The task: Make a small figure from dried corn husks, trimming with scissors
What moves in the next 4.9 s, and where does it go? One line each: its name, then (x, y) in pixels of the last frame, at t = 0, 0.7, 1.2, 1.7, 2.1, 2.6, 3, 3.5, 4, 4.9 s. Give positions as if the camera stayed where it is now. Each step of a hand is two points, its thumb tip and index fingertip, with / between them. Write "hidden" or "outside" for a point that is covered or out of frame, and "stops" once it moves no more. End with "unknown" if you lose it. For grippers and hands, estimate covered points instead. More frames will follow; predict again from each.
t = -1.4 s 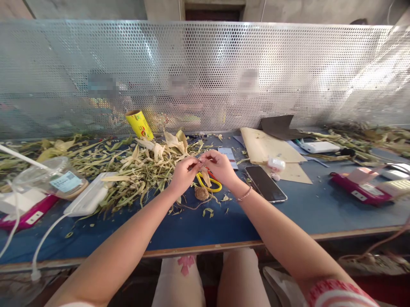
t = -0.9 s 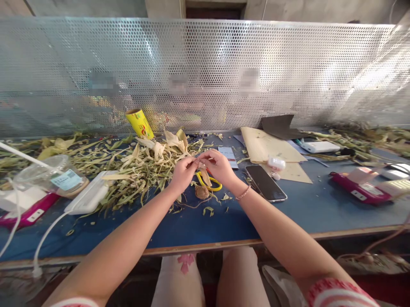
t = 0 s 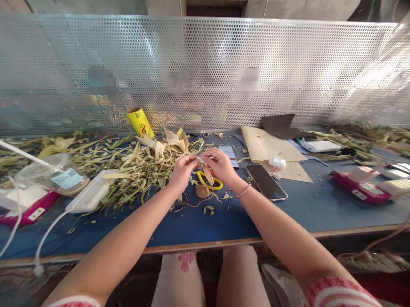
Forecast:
small folded corn husk piece: (206, 171) (208, 172) (208, 171) (206, 171) (205, 171) (204, 168) (203, 168) (203, 168) (202, 167) (202, 164)

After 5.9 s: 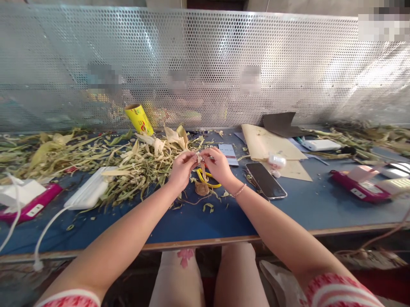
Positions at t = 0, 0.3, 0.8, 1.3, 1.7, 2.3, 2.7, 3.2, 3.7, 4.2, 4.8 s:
right hand: (204, 157)/(199, 157) (204, 157)/(200, 157) (204, 158)/(202, 156) (202, 155)/(200, 158) (202, 156)/(198, 157) (196, 157)/(198, 160) (198, 155)/(200, 161) (198, 155)/(199, 162) (197, 157)/(197, 163) (197, 157)/(198, 162) (200, 154)/(201, 164)

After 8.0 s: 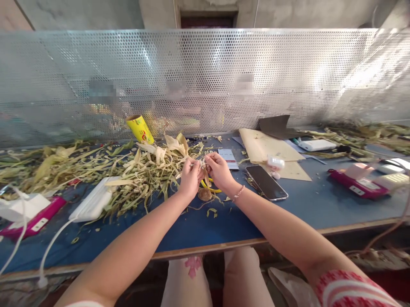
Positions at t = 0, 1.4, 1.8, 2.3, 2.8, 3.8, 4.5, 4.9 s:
left hand: (201, 159)/(196, 166) (196, 157)/(191, 163) (194, 155)/(188, 161) (203, 161)/(197, 165) (202, 161)/(199, 168) (195, 158)/(193, 167) (201, 161)/(198, 168) (193, 155)/(191, 164)
right hand: (205, 157)/(207, 160) (204, 154)/(205, 156) (200, 159)/(203, 161) (207, 155)/(209, 158) (205, 158)/(209, 164) (199, 164)/(202, 165) (207, 157)/(209, 160) (203, 160)/(205, 162)

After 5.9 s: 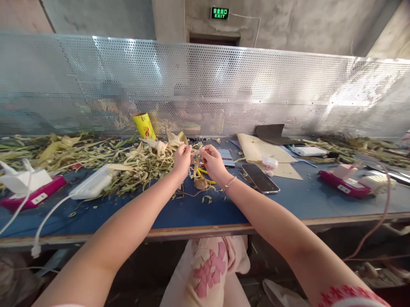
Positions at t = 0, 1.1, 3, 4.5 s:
left hand: (192, 142)/(189, 151) (195, 147)/(192, 157) (196, 145)/(192, 154) (206, 157)/(208, 156)

